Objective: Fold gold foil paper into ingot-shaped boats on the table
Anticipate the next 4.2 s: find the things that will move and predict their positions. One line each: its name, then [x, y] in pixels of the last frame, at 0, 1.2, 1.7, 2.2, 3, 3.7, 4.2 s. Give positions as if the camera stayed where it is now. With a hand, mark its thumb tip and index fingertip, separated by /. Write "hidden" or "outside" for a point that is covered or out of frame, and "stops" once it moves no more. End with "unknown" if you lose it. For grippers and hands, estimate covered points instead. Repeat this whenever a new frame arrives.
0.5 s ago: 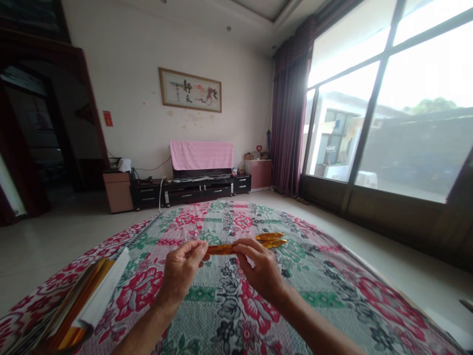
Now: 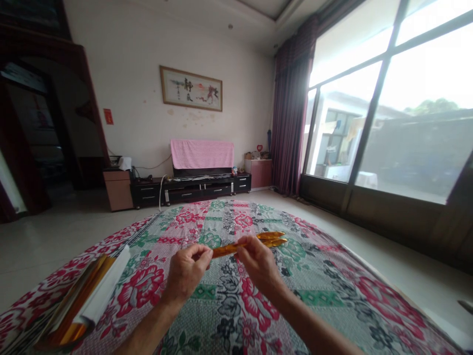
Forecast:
gold foil ingot: [225, 249] [256, 247] [256, 250] [257, 262] [248, 248] stops
gold foil ingot: [274, 243] [274, 243] [268, 235] [254, 249] stops
gold foil ingot: [271, 236] [268, 235] [264, 227] [249, 243] [249, 242] [249, 242] [247, 238]
left hand: [212, 250]/[212, 254] [248, 248]/[249, 252] [243, 250]/[242, 250] [241, 256]/[243, 252] [236, 239]/[234, 240] [233, 240]/[233, 240] [233, 242]/[234, 241]
right hand: [240, 248]/[237, 246] [283, 244]/[274, 235] [273, 238]/[268, 239] [260, 248]/[258, 250] [259, 249]/[260, 252] [265, 253]/[259, 254] [261, 250]/[253, 247]

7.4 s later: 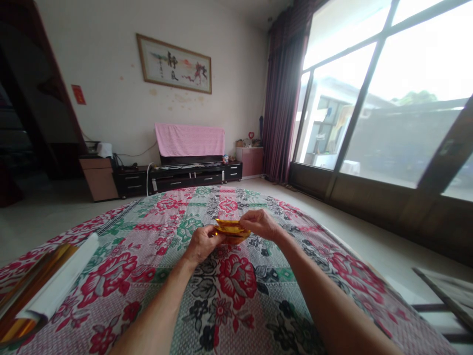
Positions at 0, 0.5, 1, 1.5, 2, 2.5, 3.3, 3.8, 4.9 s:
right hand: [244, 223]/[241, 228] [245, 228]/[240, 229] [241, 230]/[234, 218] [239, 229]/[234, 228] [237, 223]/[232, 223] [234, 230]/[230, 222] [240, 229]/[234, 222] [243, 229]/[239, 224] [243, 223]/[238, 223]

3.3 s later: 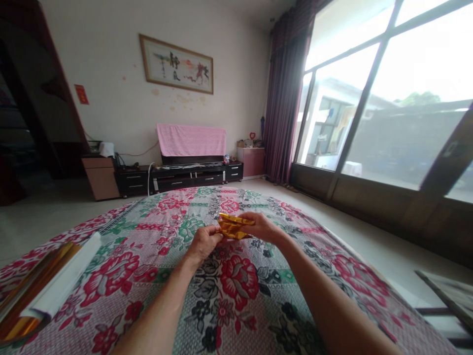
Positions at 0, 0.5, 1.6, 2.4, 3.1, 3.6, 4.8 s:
gold foil ingot: [234, 235] [236, 240] [238, 241] stops
gold foil ingot: [233, 229] [236, 233] [238, 235] stops
gold foil ingot: [236, 220] [239, 222] [237, 221] [236, 231] stops
right hand: [242, 229]/[236, 222] [245, 229]/[241, 225] [245, 224]/[240, 223] [248, 230]/[239, 233] [249, 229]/[240, 229] [248, 230]/[242, 229] [238, 229]/[235, 235]

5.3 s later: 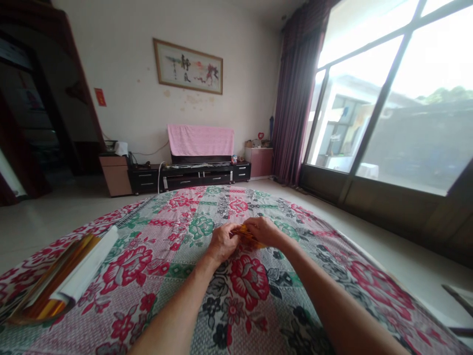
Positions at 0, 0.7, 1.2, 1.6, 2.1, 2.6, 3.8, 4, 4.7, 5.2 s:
gold foil ingot: [250, 243] [259, 240] [260, 238] [259, 237] [258, 237] [258, 239] [258, 236] [269, 225] [275, 216] [276, 221]
gold foil ingot: [248, 237] [256, 236] [256, 233] [255, 232] [254, 231] [254, 234] [254, 232] [264, 222] [271, 214] [273, 218]
gold foil ingot: [245, 230] [247, 230] [246, 229] [246, 228] [245, 227] [245, 231] [246, 231] [255, 222] [263, 213] [264, 213]
right hand: [249, 225]/[244, 230] [256, 224]/[250, 226] [260, 234]/[254, 233] [261, 233]/[253, 232] [260, 233]/[252, 233] [260, 234]/[253, 233] [261, 231]/[255, 232] [269, 224]/[263, 226] [274, 216]/[269, 215] [276, 215]/[271, 212]

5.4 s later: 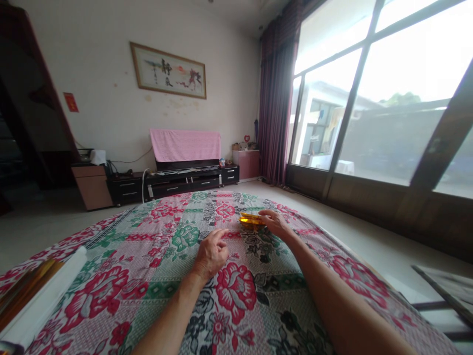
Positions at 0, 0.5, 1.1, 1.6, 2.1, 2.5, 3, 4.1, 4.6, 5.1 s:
gold foil ingot: [251, 216] [254, 219] [262, 204] [255, 222] [253, 222] [254, 221] [254, 222] [253, 221] [251, 220] [249, 219]
right hand: [263, 217]/[258, 214] [267, 213]/[262, 217] [275, 208]/[270, 210] [272, 222]/[268, 221] [268, 229]/[262, 229] [270, 229]/[264, 228] [270, 230]/[264, 228] [269, 221]/[263, 216] [263, 217]/[258, 214] [259, 221]/[256, 224]

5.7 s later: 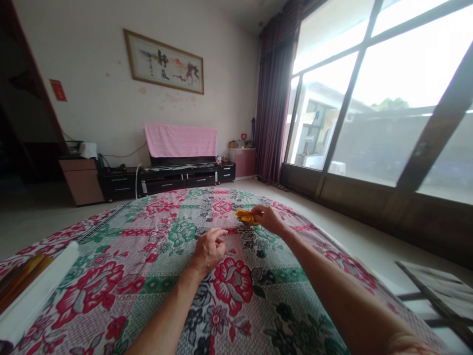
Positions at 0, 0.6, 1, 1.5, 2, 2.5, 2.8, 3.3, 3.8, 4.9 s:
left hand: [221, 244]/[229, 235] [220, 244]/[229, 235] [220, 244]/[228, 235] [221, 243]/[229, 236] [221, 244]/[229, 236] [221, 244]/[229, 236] [221, 243]/[230, 236] [221, 243]/[230, 236] [221, 243]/[230, 236] [209, 235]/[215, 228]
right hand: [256, 216]/[251, 213] [259, 218]/[254, 211] [260, 219]/[254, 214] [259, 217]/[253, 213] [259, 220]/[252, 217] [258, 221]/[253, 214] [259, 222]/[254, 214] [260, 225]/[254, 216] [274, 209]/[267, 205] [217, 237]/[210, 234]

